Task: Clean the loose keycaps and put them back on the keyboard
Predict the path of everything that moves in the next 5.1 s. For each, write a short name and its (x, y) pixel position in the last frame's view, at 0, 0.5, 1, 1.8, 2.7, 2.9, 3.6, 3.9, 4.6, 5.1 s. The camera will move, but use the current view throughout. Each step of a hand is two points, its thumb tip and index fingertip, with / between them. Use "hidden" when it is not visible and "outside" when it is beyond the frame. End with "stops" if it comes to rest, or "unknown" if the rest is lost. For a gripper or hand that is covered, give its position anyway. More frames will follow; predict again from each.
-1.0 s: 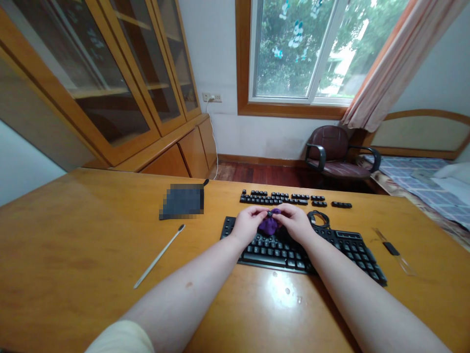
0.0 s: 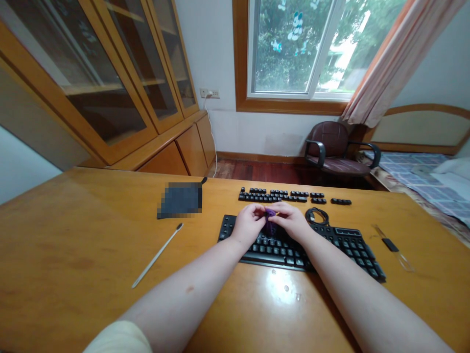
purple cleaning cloth: (271, 222) (273, 223) (276, 213) (282, 221) (290, 214) (300, 213) (310, 250) stops
black keycap: (266, 213) (269, 216) (266, 212) (268, 211) (275, 207) (286, 213) (282, 234) (282, 234) (282, 236) (281, 238)
right hand: (270, 218)/(267, 212) (270, 218)/(270, 215) (282, 206)/(278, 206) (271, 214)/(270, 209) (277, 211)/(274, 205) (289, 215)/(284, 211) (287, 238)/(281, 235) (288, 235)/(283, 233) (287, 236)/(284, 234) (287, 240)/(284, 236)

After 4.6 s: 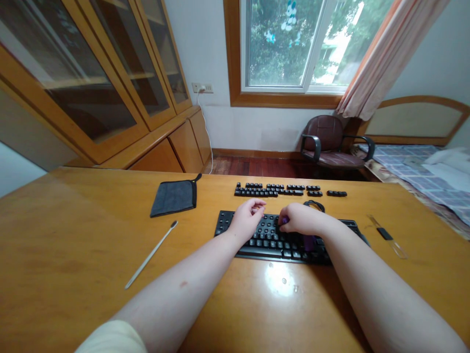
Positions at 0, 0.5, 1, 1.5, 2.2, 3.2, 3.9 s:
purple cleaning cloth: (308, 241) (307, 243) (302, 242) hidden hidden (279, 201) (266, 209)
black keycap: (275, 194) (275, 194) (275, 194) (275, 194) (280, 202) (264, 204) (261, 204)
right hand: (284, 229)/(281, 227) (284, 233)/(280, 229) (280, 231)/(281, 223) (278, 202)/(282, 190) (278, 206)/(278, 202) (282, 201)/(274, 194) (268, 206)/(266, 201)

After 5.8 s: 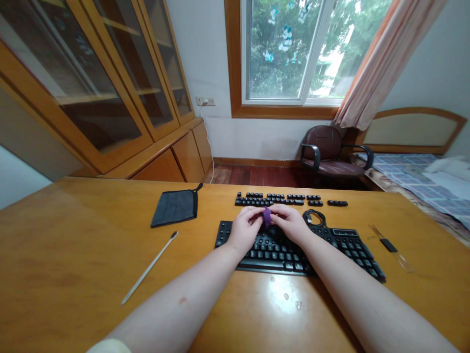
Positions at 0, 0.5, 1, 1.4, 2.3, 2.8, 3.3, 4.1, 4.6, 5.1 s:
purple cleaning cloth: (267, 217) (268, 222) (270, 220) (269, 217) (268, 223) (271, 219) (277, 223) (278, 225) (279, 223) (292, 237)
black keycap: (262, 214) (263, 216) (264, 217) (263, 215) (264, 216) (265, 216) (261, 214) (265, 214) (268, 214) (271, 224)
right hand: (269, 216)/(263, 213) (269, 219)/(267, 219) (270, 217)/(268, 216) (269, 217)/(267, 214) (268, 223)/(268, 213) (269, 219)/(271, 210) (282, 217)/(279, 216) (270, 217)/(270, 214) (267, 220)/(268, 214) (274, 227)/(271, 223)

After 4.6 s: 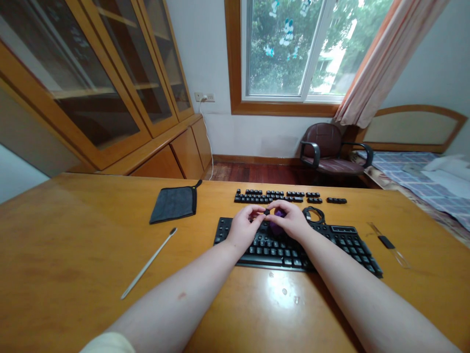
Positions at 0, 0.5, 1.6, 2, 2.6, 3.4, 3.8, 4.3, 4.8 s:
purple cleaning cloth: (278, 220) (291, 233) hidden hidden hidden hidden (277, 209) (267, 217) (264, 220)
black keycap: (267, 211) (269, 221) (273, 236) (273, 237) (273, 237) hidden hidden hidden hidden
black keycap: (270, 200) (270, 200) (270, 200) (270, 200) (270, 200) (264, 212) (262, 210) hidden hidden
right hand: (266, 217)/(267, 211) (273, 223)/(270, 219) (273, 237)/(274, 236) (272, 218)/(276, 217) (270, 211)/(272, 200) (267, 219)/(261, 210) (279, 211)/(273, 207) (272, 206)/(267, 205) (268, 211)/(265, 205)

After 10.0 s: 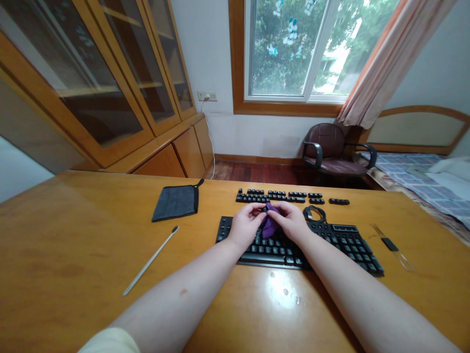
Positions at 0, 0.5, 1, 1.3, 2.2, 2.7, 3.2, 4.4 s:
purple cleaning cloth: (269, 222) (271, 220) (272, 220) (271, 220) (276, 224) (275, 217) (279, 214) (275, 229)
black keycap: (264, 210) hidden hidden hidden (264, 208) (265, 210) (267, 210) (268, 234)
right hand: (269, 212)/(267, 208) (274, 212)/(269, 209) (273, 211)/(269, 207) (268, 215)/(267, 208) (276, 211)/(277, 210) (270, 216)/(266, 207) (269, 213)/(269, 208) (272, 237)/(267, 234)

